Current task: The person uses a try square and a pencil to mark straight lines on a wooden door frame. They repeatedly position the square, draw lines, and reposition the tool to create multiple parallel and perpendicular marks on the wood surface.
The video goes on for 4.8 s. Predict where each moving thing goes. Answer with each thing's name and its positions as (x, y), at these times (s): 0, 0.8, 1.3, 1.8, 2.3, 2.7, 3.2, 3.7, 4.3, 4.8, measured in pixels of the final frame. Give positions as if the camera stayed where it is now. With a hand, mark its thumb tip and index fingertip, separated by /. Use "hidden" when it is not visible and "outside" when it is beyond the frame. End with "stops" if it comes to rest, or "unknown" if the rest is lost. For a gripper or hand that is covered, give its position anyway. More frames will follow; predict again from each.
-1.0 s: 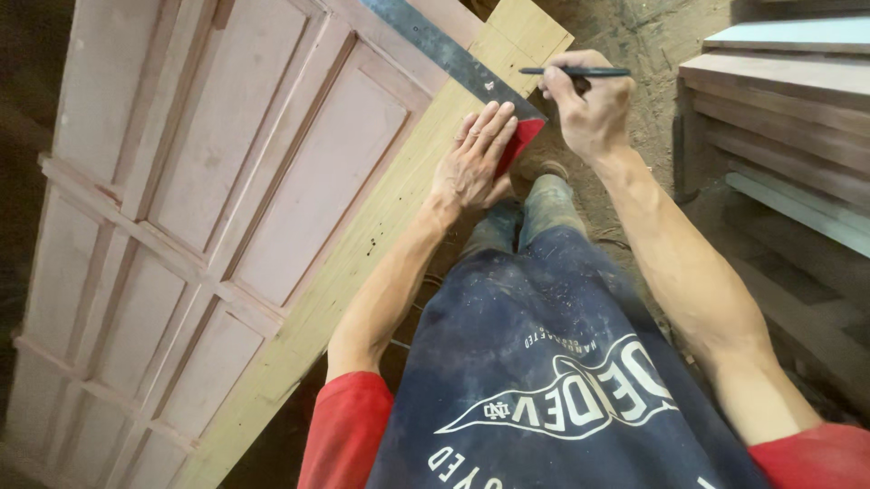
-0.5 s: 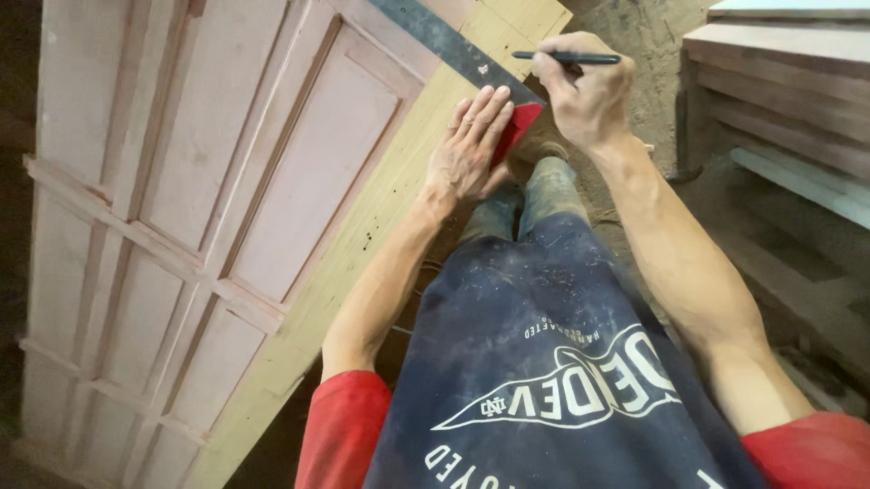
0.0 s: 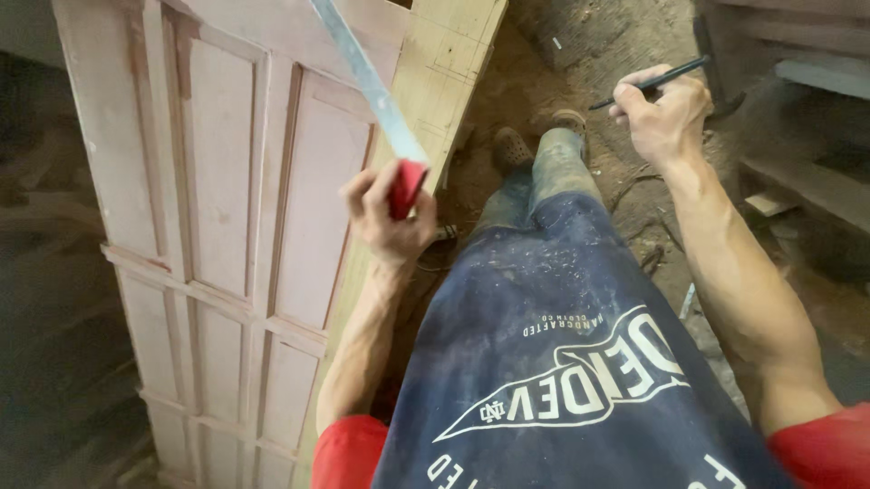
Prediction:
try square with red handle: (390, 122) (470, 96) (468, 96) stops
black pen: (652, 83) (608, 101) (557, 102) (541, 89) (551, 97) (537, 95) (537, 87) (549, 74) (537, 74) (612, 25)
left hand: (412, 181)/(391, 160) (459, 119)/(447, 118) (459, 120)/(442, 118) (464, 124)/(447, 134) (463, 124)/(447, 130) (460, 119)/(439, 129) (458, 119)/(441, 124) (458, 120)/(445, 119) (465, 122)/(447, 122) (466, 121)/(452, 120)
right hand: (621, 85)/(619, 85) (585, 102)/(585, 103) (550, 92)/(536, 102) (540, 83)/(535, 79) (554, 92)/(548, 86) (540, 90)/(532, 87) (536, 79)/(527, 78) (549, 65)/(536, 68) (533, 66)/(525, 65) (618, 12)/(603, 25)

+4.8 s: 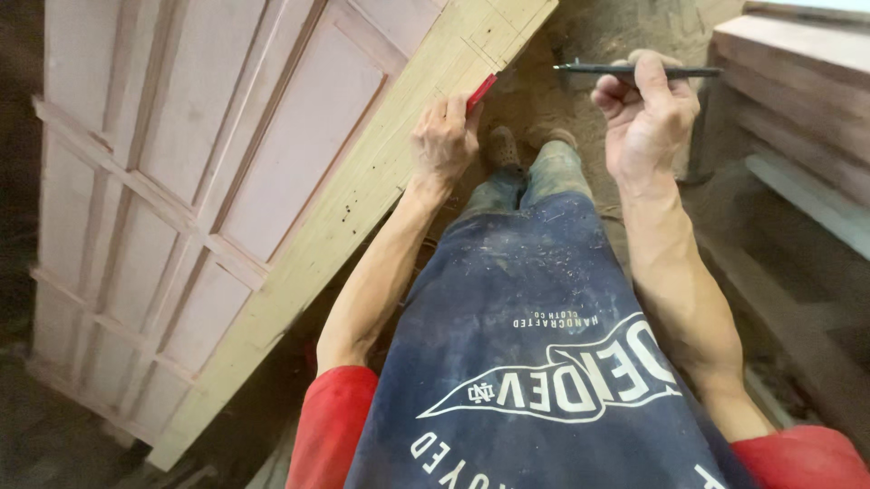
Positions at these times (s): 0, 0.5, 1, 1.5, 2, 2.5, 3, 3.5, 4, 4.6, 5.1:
try square with red handle: (487, 84) (433, 233) (426, 295) (367, 321) (280, 301) (227, 140) (221, 72) stops
black pen: (639, 71) (592, 118) (441, 153) (430, 188) (376, 284) (309, 74) (393, 152) (396, 159) (359, 109) (331, 85) (377, 108)
long pale wooden plank: (340, 220) (340, 220) (340, 220) (340, 220) (340, 220) (340, 220) (269, 327) (273, 318) (234, 343) (218, 304) (259, 247)
left hand: (479, 109)/(466, 103) (435, 247)/(426, 246) (445, 284)/(442, 285) (390, 315)/(396, 306) (353, 290)/(354, 284) (364, 215)/(368, 234) (386, 178)/(390, 209) (391, 174)/(399, 207) (336, 169)/(353, 204) (283, 140)/(306, 196) (350, 166)/(357, 200)
right hand: (649, 61)/(632, 67) (580, 123)/(582, 111) (438, 165)/(434, 151) (415, 193)/(420, 185) (376, 301)/(376, 285) (321, 109)/(325, 97) (427, 160)/(374, 131) (435, 163)/(384, 136) (402, 127)/(373, 98) (364, 85)/(345, 72) (420, 112)/(380, 89)

